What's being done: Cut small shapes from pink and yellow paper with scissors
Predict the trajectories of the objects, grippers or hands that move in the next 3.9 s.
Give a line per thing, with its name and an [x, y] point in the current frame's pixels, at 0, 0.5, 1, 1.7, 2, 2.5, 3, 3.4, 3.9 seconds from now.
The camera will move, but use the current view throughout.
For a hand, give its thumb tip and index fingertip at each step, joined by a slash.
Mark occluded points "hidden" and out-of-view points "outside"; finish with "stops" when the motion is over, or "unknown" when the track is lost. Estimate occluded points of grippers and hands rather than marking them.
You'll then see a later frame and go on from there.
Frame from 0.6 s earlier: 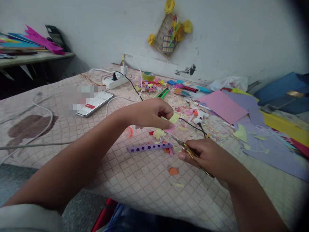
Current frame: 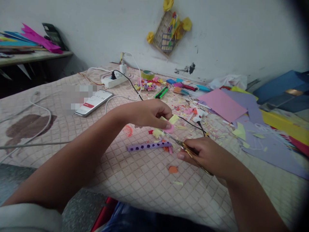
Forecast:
gold-handled scissors: [185, 147] [186, 146] [185, 147] [186, 145] [187, 146] [196, 142] [190, 149] [187, 143] [186, 147]
small pink and yellow paper pieces: [171, 123] [173, 122] [173, 123] [173, 120] [173, 118] [171, 109] [172, 106] [175, 104] [174, 102]
purple dotted paper strip: [150, 146] [150, 146] [150, 146] [150, 146] [150, 146] [150, 146] [150, 146] [150, 146] [146, 138]
left hand: [170, 128]/[165, 129] [171, 127]/[166, 128] [172, 127]/[166, 128] [171, 125]/[166, 126] [172, 123]/[162, 123] [173, 115]/[161, 113] [176, 112]/[164, 113] [180, 110]/[168, 113] [181, 105]/[170, 110]
right hand: [177, 156]/[193, 159] [177, 154]/[192, 159] [177, 155]/[191, 159] [178, 154]/[194, 157] [180, 155]/[195, 155] [191, 153]/[201, 153] [184, 157]/[195, 163] [179, 151]/[190, 159] [176, 151]/[188, 159]

